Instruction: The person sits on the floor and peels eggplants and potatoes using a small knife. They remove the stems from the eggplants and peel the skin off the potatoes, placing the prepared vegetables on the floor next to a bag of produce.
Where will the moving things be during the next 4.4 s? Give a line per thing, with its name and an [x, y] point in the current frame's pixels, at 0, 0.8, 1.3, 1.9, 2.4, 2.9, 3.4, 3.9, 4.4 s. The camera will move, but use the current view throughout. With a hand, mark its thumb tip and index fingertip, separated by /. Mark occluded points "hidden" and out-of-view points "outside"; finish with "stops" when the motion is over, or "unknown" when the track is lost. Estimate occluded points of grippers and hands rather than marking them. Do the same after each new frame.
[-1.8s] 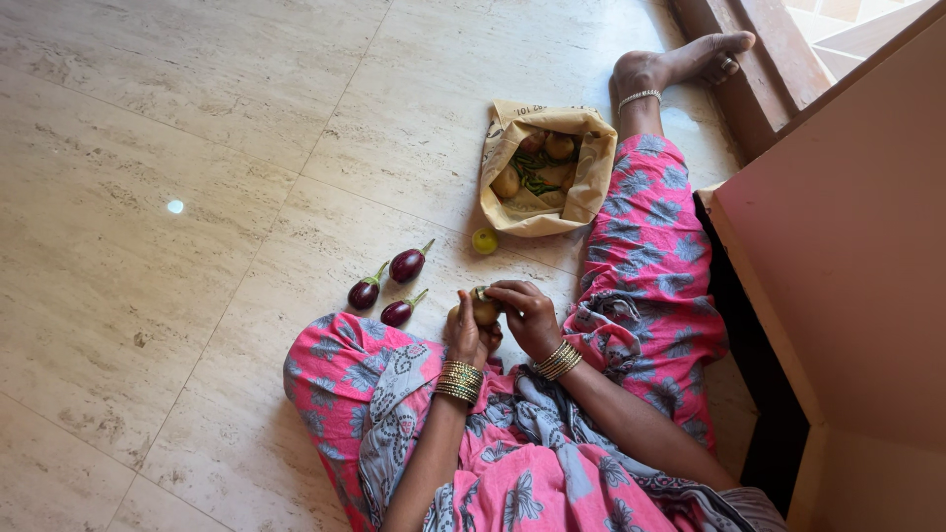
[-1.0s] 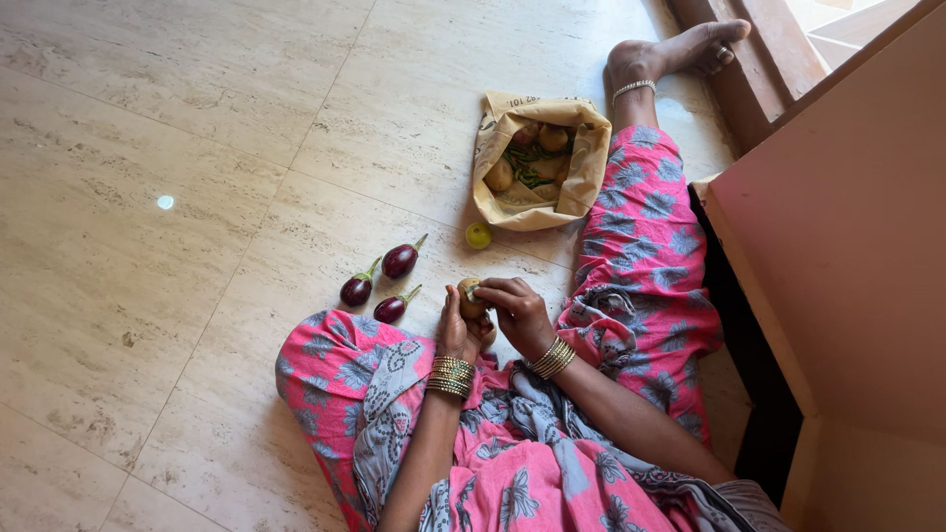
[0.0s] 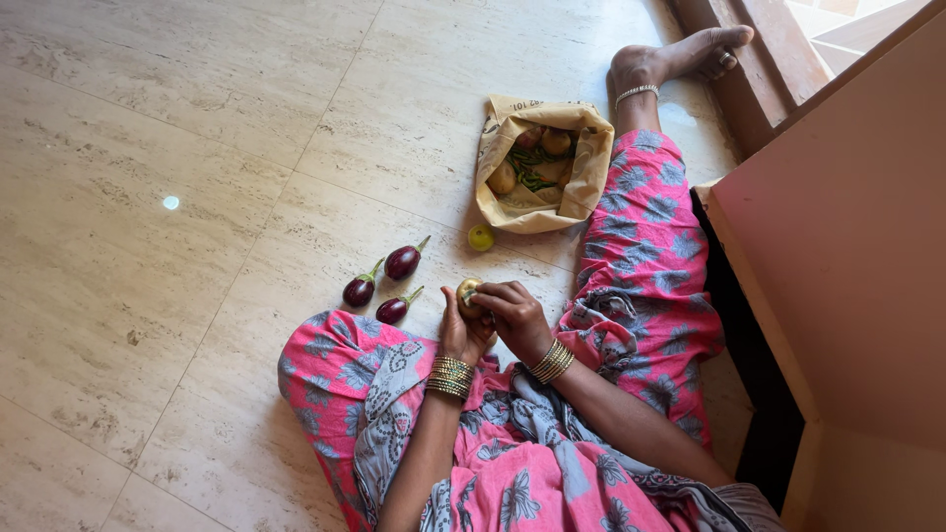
small knife: [470, 297] [477, 298] [476, 287] [466, 306] [480, 287] [476, 288] [477, 286] [483, 286] [491, 288]
left hand: [444, 289]/[481, 297] [458, 288]/[489, 299] [448, 285]/[483, 295] [444, 287]/[481, 283] [460, 285]/[487, 302] [460, 286]/[487, 293] [455, 284]/[484, 293] [467, 288]/[488, 291] [456, 289]/[485, 296]

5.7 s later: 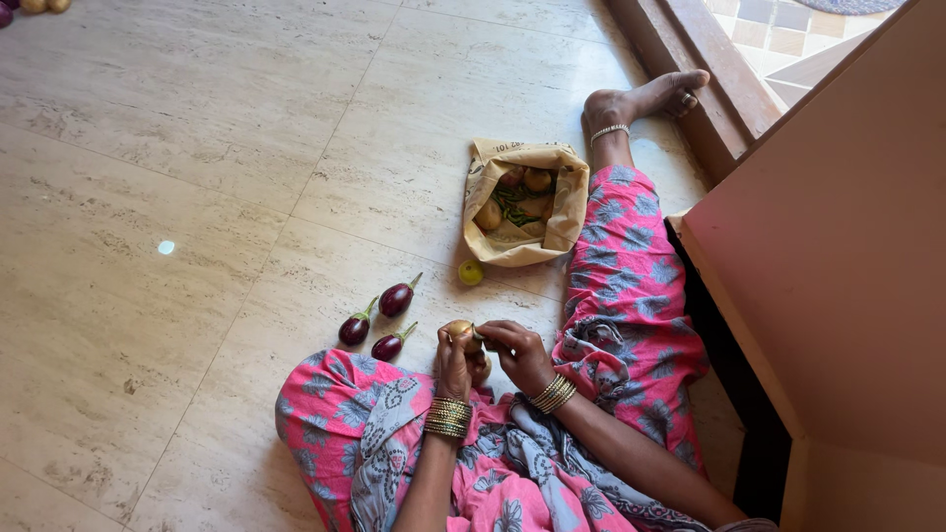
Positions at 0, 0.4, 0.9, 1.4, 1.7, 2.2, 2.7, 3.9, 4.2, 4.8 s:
round brown potato: [463, 335] [470, 337] [483, 339] [482, 345] [476, 336] [472, 331] [470, 330] [459, 325] [466, 327] [469, 336]
left hand: [467, 329]/[465, 322] [463, 331]/[471, 321] [492, 344]/[488, 320] [502, 353]/[480, 320] [499, 348]/[470, 318] [489, 343]/[464, 311] [489, 341]/[459, 306] [440, 323]/[465, 320] [446, 324]/[469, 321] [442, 322]/[478, 331]

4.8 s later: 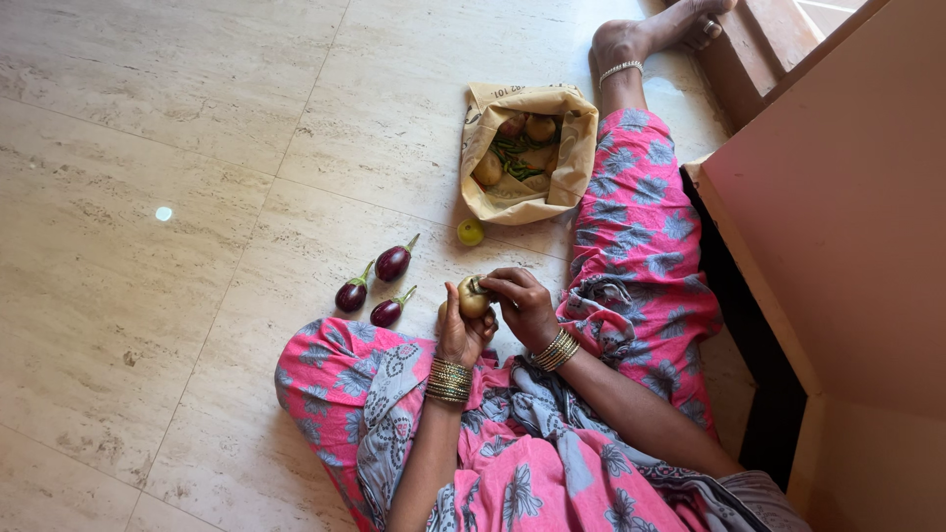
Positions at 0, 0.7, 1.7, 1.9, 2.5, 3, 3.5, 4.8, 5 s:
right hand: [495, 295]/[481, 282] [501, 295]/[483, 284] [494, 301]/[478, 288] [491, 307]/[471, 299] [495, 299]/[480, 288] [497, 296]/[484, 284] [498, 293]/[485, 280] [492, 303]/[477, 288] [499, 295]/[484, 280]

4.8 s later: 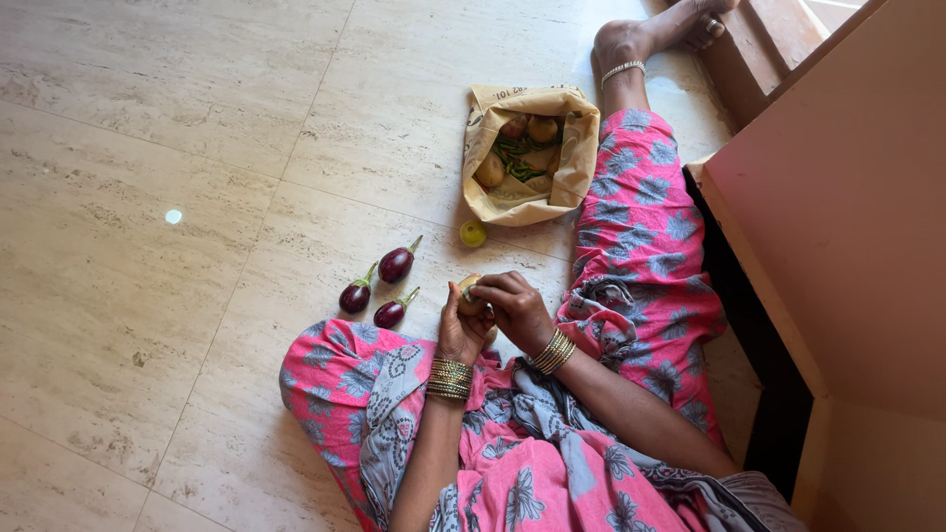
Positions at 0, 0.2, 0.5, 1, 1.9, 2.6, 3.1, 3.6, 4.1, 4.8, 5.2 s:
round brown potato: [470, 294] [471, 298] [468, 299] [478, 306] [471, 296] [469, 293] [473, 293] [432, 286] [486, 298] [484, 306] hidden
small knife: [469, 293] [480, 285] [471, 294] [474, 290] [472, 294] [481, 285] [473, 291] [518, 251] [499, 275] [489, 289] [492, 239]
left hand: [447, 285]/[478, 287] [439, 287]/[479, 290] [439, 287]/[478, 293] [458, 288]/[477, 291] [445, 285]/[479, 279] [442, 289]/[475, 285] [457, 286]/[482, 290] [451, 279]/[433, 270] [501, 304]/[487, 282] [481, 289]/[476, 289] [492, 257]/[481, 241]
right hand: [492, 304]/[475, 289] [498, 295]/[483, 281] [492, 301]/[477, 289] [493, 301]/[477, 287] [493, 303]/[477, 291] [498, 294]/[484, 280] [495, 303]/[479, 285] [521, 256]/[514, 242] [510, 280]/[498, 268] [496, 294]/[484, 283] [506, 247]/[496, 232]

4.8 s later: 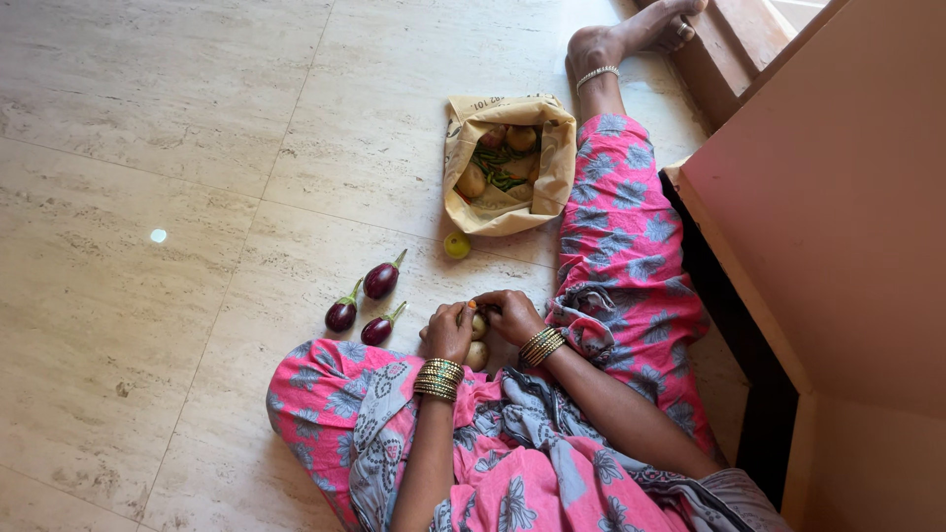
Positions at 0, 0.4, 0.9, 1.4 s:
small knife: [479, 306] [480, 257] [544, 188] [554, 185]
left hand: [471, 306]/[466, 307] [480, 275]/[469, 260] [525, 186]/[522, 164] [545, 179]/[547, 156]
right hand: [486, 311]/[474, 301] [494, 264]/[483, 250] [544, 198]/[544, 183] [553, 195]/[555, 179]

